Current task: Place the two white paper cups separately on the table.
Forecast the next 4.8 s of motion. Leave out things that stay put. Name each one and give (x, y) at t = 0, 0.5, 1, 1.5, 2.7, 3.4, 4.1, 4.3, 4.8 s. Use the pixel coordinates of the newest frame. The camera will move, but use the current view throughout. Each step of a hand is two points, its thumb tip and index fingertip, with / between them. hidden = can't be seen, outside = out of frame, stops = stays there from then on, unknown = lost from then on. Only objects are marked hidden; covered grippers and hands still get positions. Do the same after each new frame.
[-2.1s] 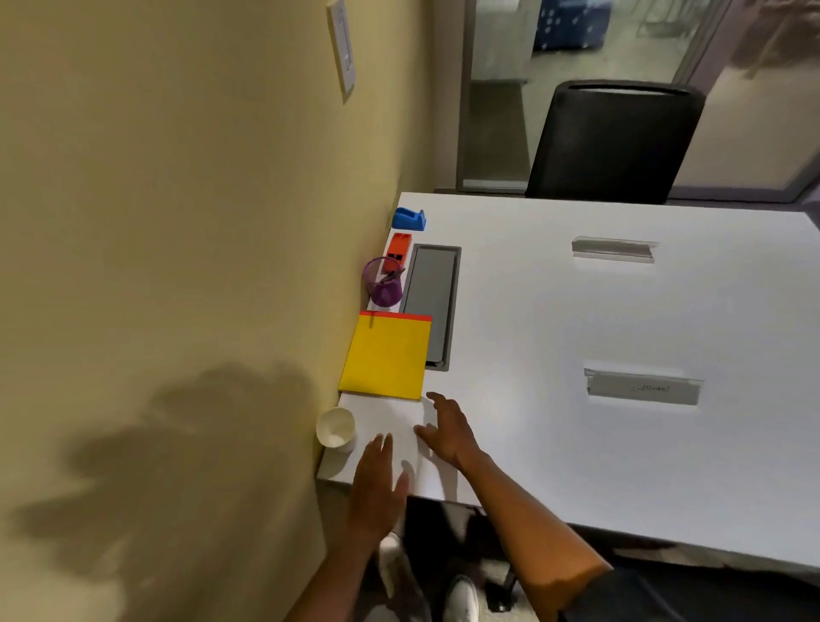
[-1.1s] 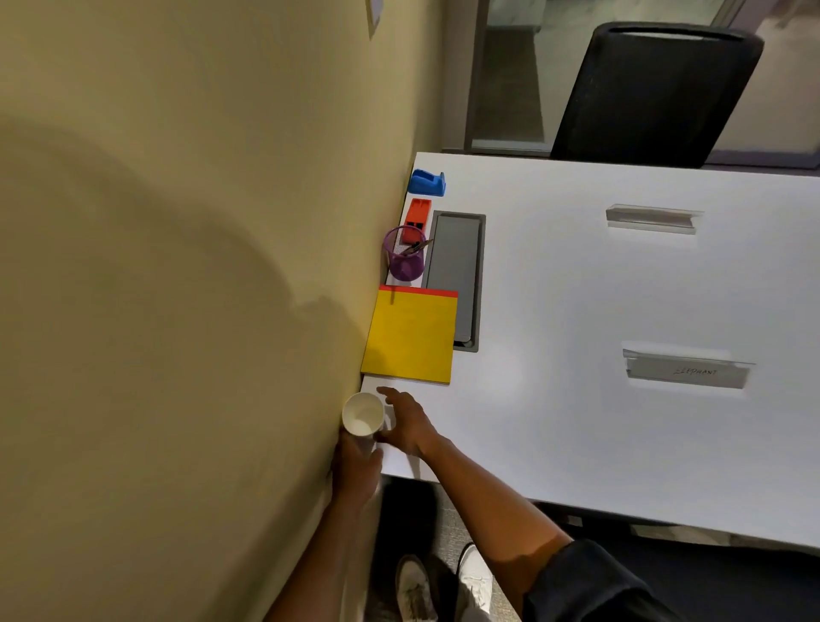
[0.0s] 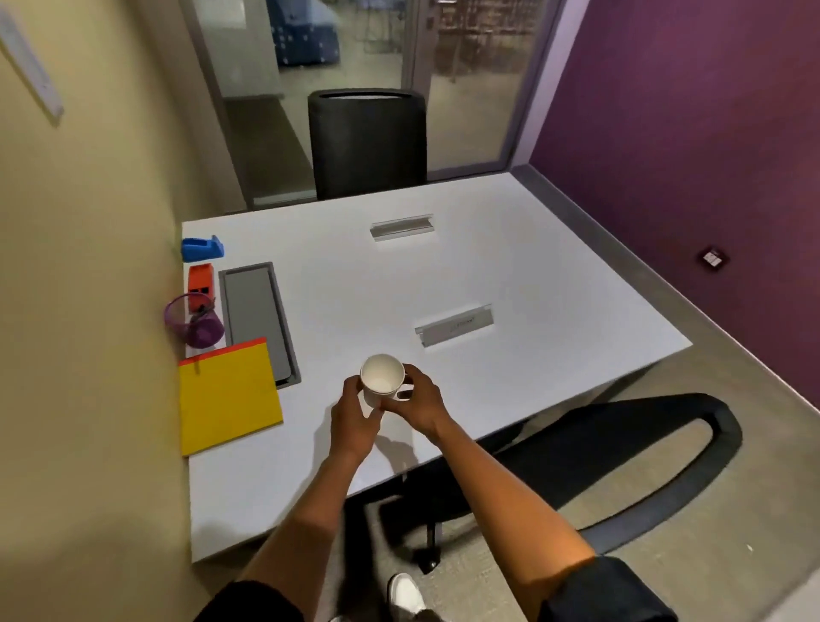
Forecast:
white paper cup: (382, 375) (552, 328) (799, 318) outside (781, 223) (648, 178) (557, 212) (543, 216) (533, 214)
white paper cup: (382, 383) (547, 338) (790, 328) outside (776, 229) (645, 183) (555, 217) (541, 222) (531, 221)
left hand: (382, 407)/(365, 383) (540, 359)/(525, 329) (777, 351)/(756, 320) outside (771, 241)/(755, 231) (657, 186)/(645, 182) (565, 221)/(552, 224) (552, 223)/(540, 228) (541, 209)/(528, 227)
right hand: (375, 402)/(392, 371) (536, 354)/(553, 326) (769, 347)/(783, 318) outside (778, 241)/(770, 229) (648, 196)/(634, 186) (566, 219)/(544, 217) (548, 220)/(530, 222) (538, 221)/(518, 229)

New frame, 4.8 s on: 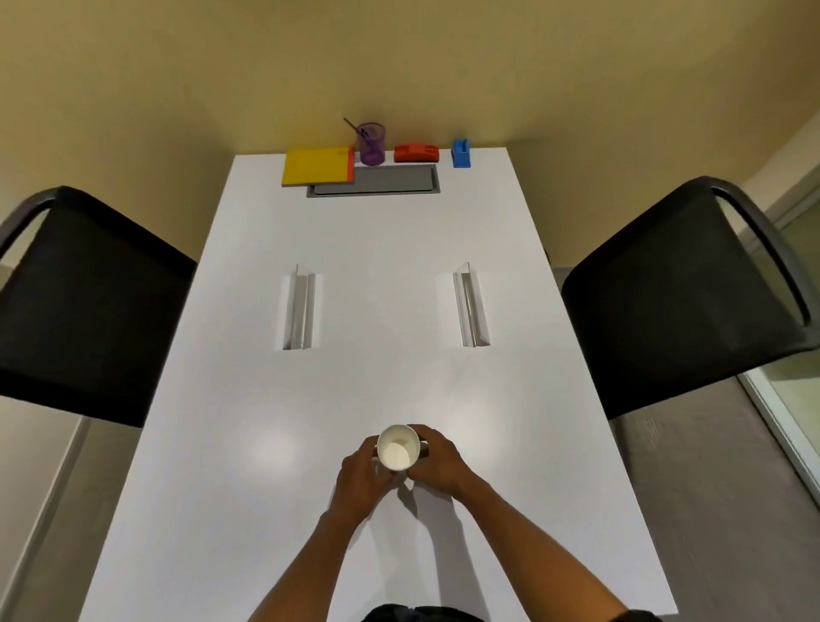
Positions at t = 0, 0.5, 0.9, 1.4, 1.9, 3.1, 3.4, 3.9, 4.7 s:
white paper cup: (398, 448) (401, 448) (405, 457) (410, 452) (443, 426) (435, 462) (432, 458) (467, 405) (484, 358)
left hand: (407, 471)/(390, 444) (410, 479)/(395, 442) (420, 483)/(397, 446) (411, 494)/(395, 453) (410, 477)/(390, 447) (351, 437)/(337, 402) (361, 424)/(344, 388) (391, 396)/(368, 364) (405, 376)/(383, 347)
right hand: (399, 472)/(401, 433) (401, 456)/(408, 423) (410, 439)/(411, 437) (413, 434)/(417, 434) (452, 411)/(456, 415) (431, 493)/(448, 439) (419, 483)/(434, 442) (449, 425)/(472, 395) (469, 368)/(491, 356)

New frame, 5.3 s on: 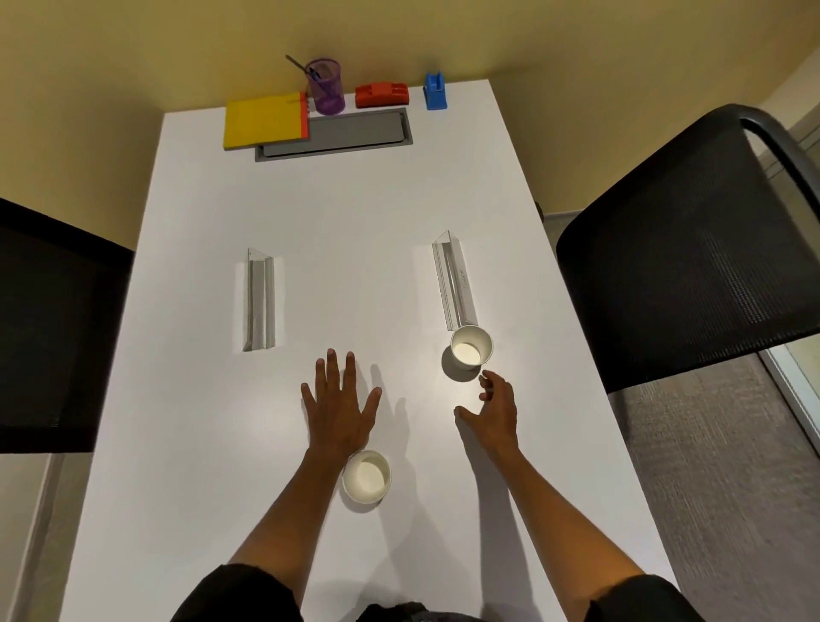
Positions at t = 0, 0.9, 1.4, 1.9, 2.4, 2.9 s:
white paper cup: (366, 477) (370, 478) (362, 475) (300, 433) (249, 390) (244, 380)
left hand: (376, 390)/(348, 354) (270, 475)/(247, 436) (246, 478)/(222, 443) (245, 477)/(218, 440) stops
right hand: (458, 414)/(482, 379) (346, 512)/(386, 459) (335, 490)/(379, 461) (277, 453)/(316, 419) (233, 414)/(268, 377) (234, 408)/(264, 367)

